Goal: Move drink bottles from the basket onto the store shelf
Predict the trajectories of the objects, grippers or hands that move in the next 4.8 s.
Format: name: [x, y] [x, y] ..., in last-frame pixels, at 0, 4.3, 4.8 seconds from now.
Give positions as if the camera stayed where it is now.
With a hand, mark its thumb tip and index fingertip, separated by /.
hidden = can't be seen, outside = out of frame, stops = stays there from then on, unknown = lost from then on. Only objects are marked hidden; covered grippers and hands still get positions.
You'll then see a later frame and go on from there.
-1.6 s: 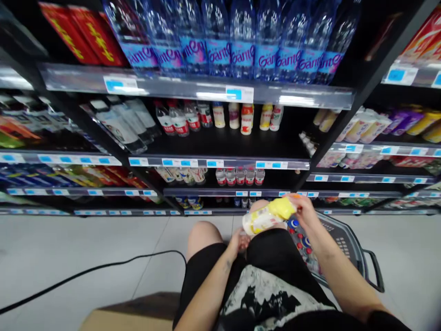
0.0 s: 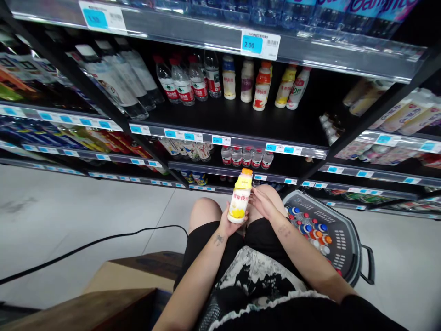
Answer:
yellow drink bottle with orange cap: [240, 197] [286, 177] [283, 109]
left hand: [231, 199]/[245, 203] [206, 212]/[196, 202] [203, 199]/[197, 198]
right hand: [253, 191]/[245, 189] [270, 183]/[276, 174] [276, 116]/[289, 109]

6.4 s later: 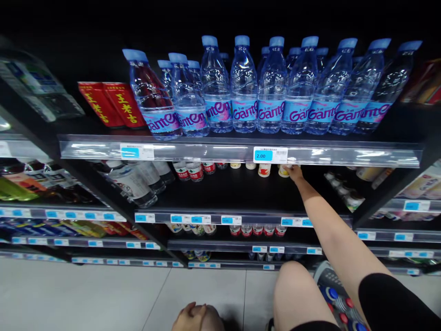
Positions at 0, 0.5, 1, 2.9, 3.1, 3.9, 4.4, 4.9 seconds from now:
clear water bottle with red cap and label: hidden hidden hidden hidden hidden [355, 322] [344, 290] [294, 310]
left hand: [201, 305]/[195, 304] [206, 301]/[201, 300] [206, 302]/[202, 299] [205, 313]/[193, 311] [206, 312]/[194, 310] [210, 313]/[197, 309] [212, 310]/[199, 306] [212, 311]/[200, 307]
right hand: [284, 167]/[288, 166] [256, 169]/[271, 164] [265, 171]/[270, 170] outside unknown

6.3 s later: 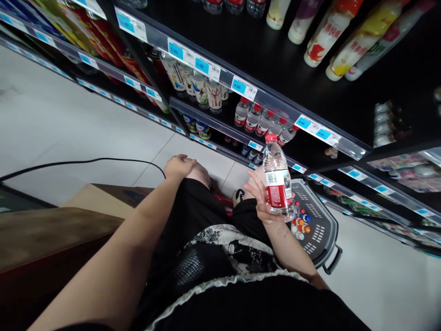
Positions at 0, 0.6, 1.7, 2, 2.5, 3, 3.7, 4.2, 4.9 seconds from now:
clear water bottle with red cap and label: [278, 179] [278, 180] [279, 183] [279, 183] [279, 183] [279, 182] [278, 183] [264, 185] [238, 188]
right hand: [292, 188]/[259, 171] [287, 196]/[253, 174] unknown

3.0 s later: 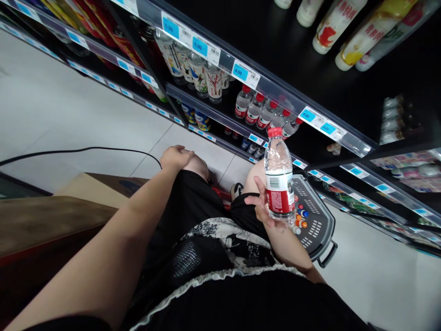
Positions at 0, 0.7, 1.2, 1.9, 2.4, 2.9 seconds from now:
clear water bottle with red cap and label: [279, 177] [279, 178] [263, 180] [237, 182] [234, 170] [290, 98]
left hand: [193, 153]/[185, 149] [193, 153]/[184, 149] [193, 153]/[185, 149] [193, 152]/[185, 149] [192, 152]/[184, 149] [184, 146]/[175, 147]
right hand: [294, 190]/[254, 191] [294, 197]/[243, 193] unknown

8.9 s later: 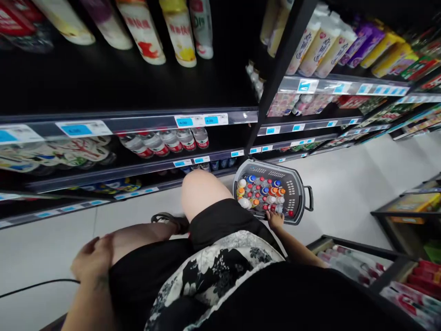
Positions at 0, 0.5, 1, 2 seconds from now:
clear water bottle with red cap and label: hidden hidden [273, 201] [166, 215]
left hand: [107, 234]/[98, 240] [110, 233]/[97, 239] [121, 223]/[115, 217] [185, 251]/[181, 218]

